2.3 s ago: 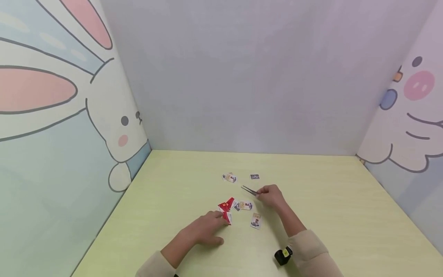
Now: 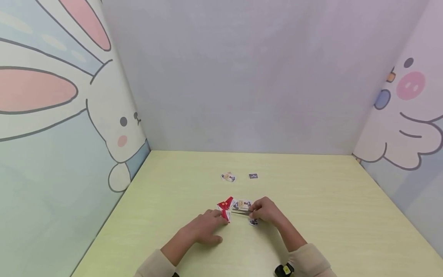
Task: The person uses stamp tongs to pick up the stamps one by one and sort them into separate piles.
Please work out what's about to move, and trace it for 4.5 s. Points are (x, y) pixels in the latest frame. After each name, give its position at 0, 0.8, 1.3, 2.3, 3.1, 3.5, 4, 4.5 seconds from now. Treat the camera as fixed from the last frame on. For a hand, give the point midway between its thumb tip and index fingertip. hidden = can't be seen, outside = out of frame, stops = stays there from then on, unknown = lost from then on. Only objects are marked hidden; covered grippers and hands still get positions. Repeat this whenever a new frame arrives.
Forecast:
metal stamp tongs: (242, 212) (240, 213) (242, 215) (241, 213) (241, 216) (245, 215) (248, 213) (257, 212)
red and white stamp: (226, 215) (226, 215) (227, 215) (227, 214) (227, 214) (230, 213) (233, 211) (242, 208)
left hand: (225, 236) (225, 237) (226, 237) (227, 238) (228, 238) (227, 236) (229, 234) (233, 231)
right hand: (250, 217) (249, 219) (251, 221) (250, 218) (251, 222) (252, 221) (257, 220) (268, 219)

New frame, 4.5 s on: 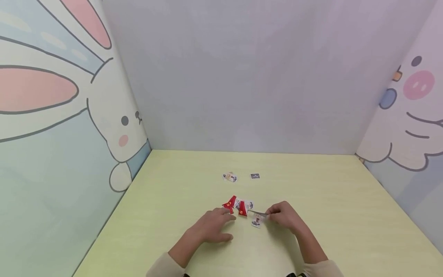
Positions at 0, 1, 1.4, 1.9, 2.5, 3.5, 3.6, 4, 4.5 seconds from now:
metal stamp tongs: (259, 213) (273, 211) (278, 208) (283, 206) (292, 203) (297, 193) (297, 192) (298, 191) (298, 188)
red and white stamp: (244, 209) (259, 205) (264, 202) (270, 199) (279, 195) (284, 184) (285, 182) stops
left hand: (234, 233) (243, 231) (247, 230) (251, 230) (257, 236) (259, 240) stops
right hand: (270, 221) (285, 219) (290, 218) (296, 215) (303, 212) (307, 202) (308, 202) (308, 200) (308, 197)

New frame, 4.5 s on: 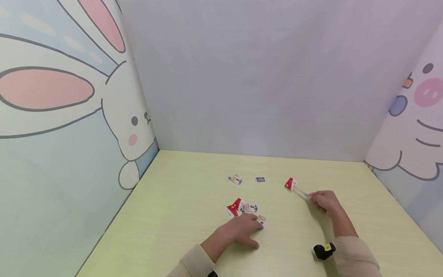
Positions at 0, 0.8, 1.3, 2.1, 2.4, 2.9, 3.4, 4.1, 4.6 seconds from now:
metal stamp tongs: (303, 192) (298, 191) (297, 190) (298, 194) (294, 200) (288, 205) (284, 212) (278, 216) (276, 220)
right hand: (313, 202) (307, 198) (307, 199) (309, 204) (305, 209) (300, 214) (295, 218) (290, 223) (287, 225)

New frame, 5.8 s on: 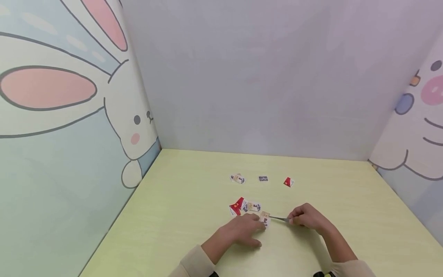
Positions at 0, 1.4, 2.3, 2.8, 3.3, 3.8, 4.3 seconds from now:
metal stamp tongs: (280, 219) (273, 205) (267, 197) (262, 192) (258, 187) (255, 185) (252, 182)
white stamp with beige and purple picture: (265, 219) (258, 206) (253, 196) (249, 191) (246, 186) (243, 182) (240, 179)
left hand: (265, 242) (251, 233) (240, 227) (238, 222) (238, 219) (238, 222) (235, 226)
right hand: (292, 224) (284, 212) (277, 203) (272, 198) (268, 193) (264, 191) (260, 188)

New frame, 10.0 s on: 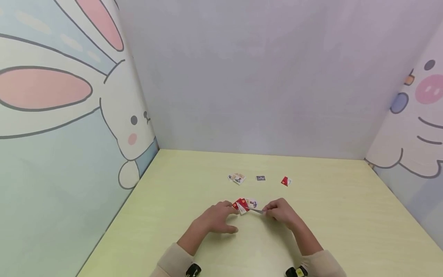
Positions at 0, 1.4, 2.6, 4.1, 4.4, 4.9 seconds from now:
metal stamp tongs: (256, 210) (272, 204) (288, 202) (303, 194) (303, 192) (302, 191)
red and white stamp: (242, 205) (258, 199) (275, 194) (290, 185) stops
left hand: (239, 227) (248, 221) (253, 220) stops
right hand: (266, 216) (282, 211) (297, 209) (312, 203) (313, 200) (310, 198)

